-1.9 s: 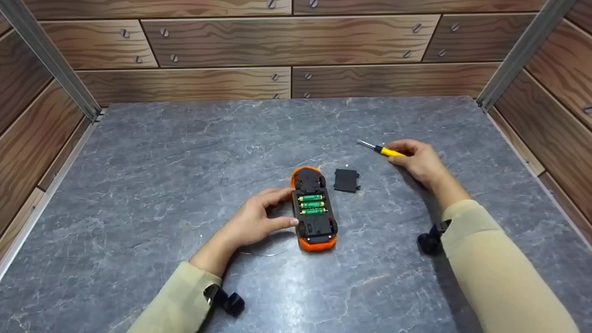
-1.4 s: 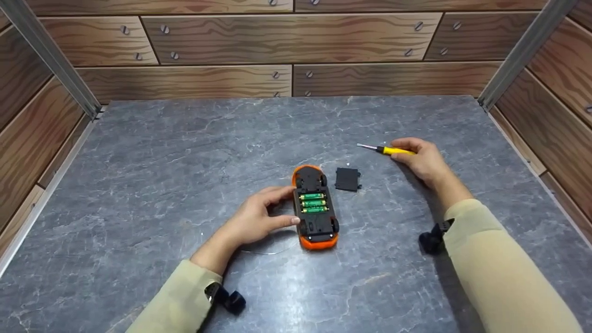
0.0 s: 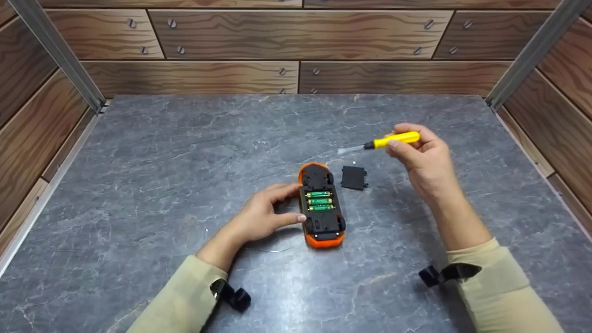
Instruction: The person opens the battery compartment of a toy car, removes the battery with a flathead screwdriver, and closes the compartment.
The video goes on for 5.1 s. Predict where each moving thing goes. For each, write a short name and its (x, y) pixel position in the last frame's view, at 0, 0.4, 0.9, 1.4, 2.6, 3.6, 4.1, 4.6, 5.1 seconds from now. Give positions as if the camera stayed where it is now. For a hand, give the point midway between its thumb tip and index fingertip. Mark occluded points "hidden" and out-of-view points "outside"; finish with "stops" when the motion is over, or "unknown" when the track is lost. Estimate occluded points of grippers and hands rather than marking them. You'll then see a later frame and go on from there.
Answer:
yellow flathead screwdriver: (380, 142) (367, 161) (360, 167) (356, 168) (353, 170) (351, 171) (356, 170) (359, 167) (360, 167)
right hand: (396, 142) (375, 159) (368, 164) (365, 167) (365, 163) (363, 166) (369, 163) stops

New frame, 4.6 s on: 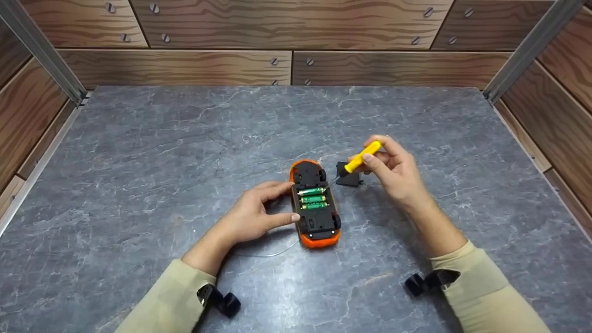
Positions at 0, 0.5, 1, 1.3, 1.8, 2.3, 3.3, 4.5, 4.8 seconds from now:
yellow flathead screwdriver: (354, 164) (355, 163) (348, 168) (348, 167) (364, 157) (359, 162) (351, 169) (335, 180) (337, 178)
right hand: (369, 159) (369, 158) (361, 163) (362, 161) (379, 147) (373, 150) (363, 158) (340, 176) (343, 175)

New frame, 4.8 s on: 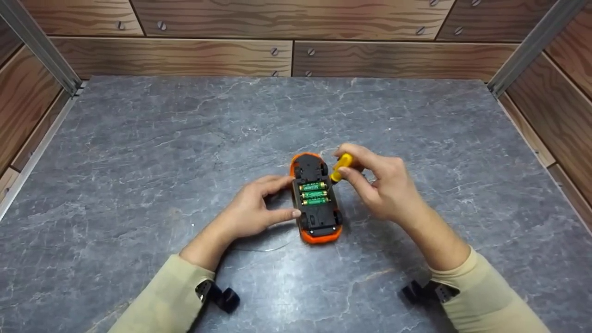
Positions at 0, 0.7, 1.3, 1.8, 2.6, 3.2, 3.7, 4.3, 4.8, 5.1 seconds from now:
yellow flathead screwdriver: (339, 172) (347, 166) (355, 166) (360, 166) stops
right hand: (345, 169) (359, 158) (371, 159) (375, 161) (378, 159) (380, 158) stops

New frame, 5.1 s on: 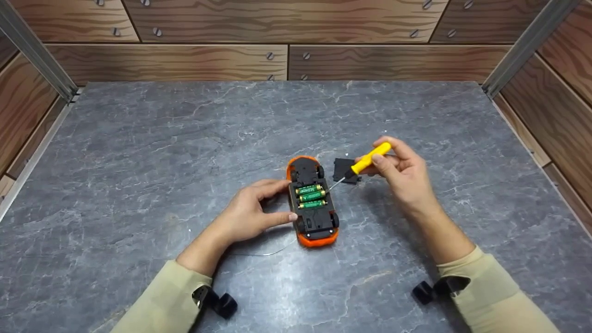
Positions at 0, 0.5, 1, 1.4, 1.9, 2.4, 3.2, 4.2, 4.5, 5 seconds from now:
yellow flathead screwdriver: (359, 166) (360, 166) (361, 165) (362, 164) (361, 167) (357, 172) (347, 177) (342, 180) (346, 181) (349, 181)
right hand: (377, 157) (377, 156) (378, 156) (380, 154) (377, 157) (371, 162) (359, 170) (351, 177) (357, 177) (362, 176)

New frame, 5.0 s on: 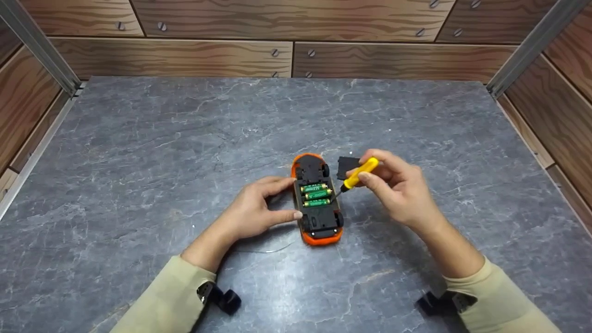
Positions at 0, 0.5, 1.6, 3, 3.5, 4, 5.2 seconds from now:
yellow flathead screwdriver: (353, 179) (358, 177) (363, 174) (365, 172) (373, 167) (380, 152) (390, 134)
right hand: (367, 174) (373, 171) (378, 167) (379, 165) (389, 159) (398, 151) (407, 140)

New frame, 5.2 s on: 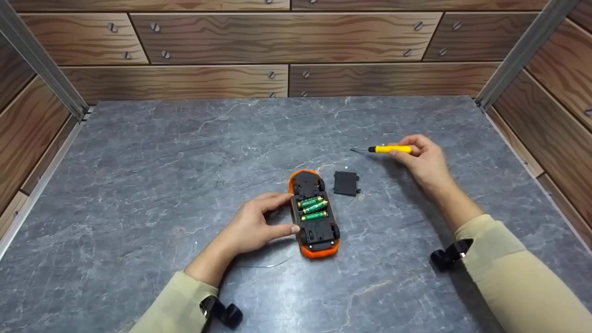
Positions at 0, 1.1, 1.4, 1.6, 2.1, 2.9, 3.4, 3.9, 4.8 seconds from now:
yellow flathead screwdriver: (382, 149) (376, 157) (375, 157) (374, 158) (373, 160) (374, 161) (381, 163) stops
right hand: (399, 154) (392, 162) (391, 163) (390, 163) (390, 164) (391, 162) (384, 162) (355, 182) (339, 200)

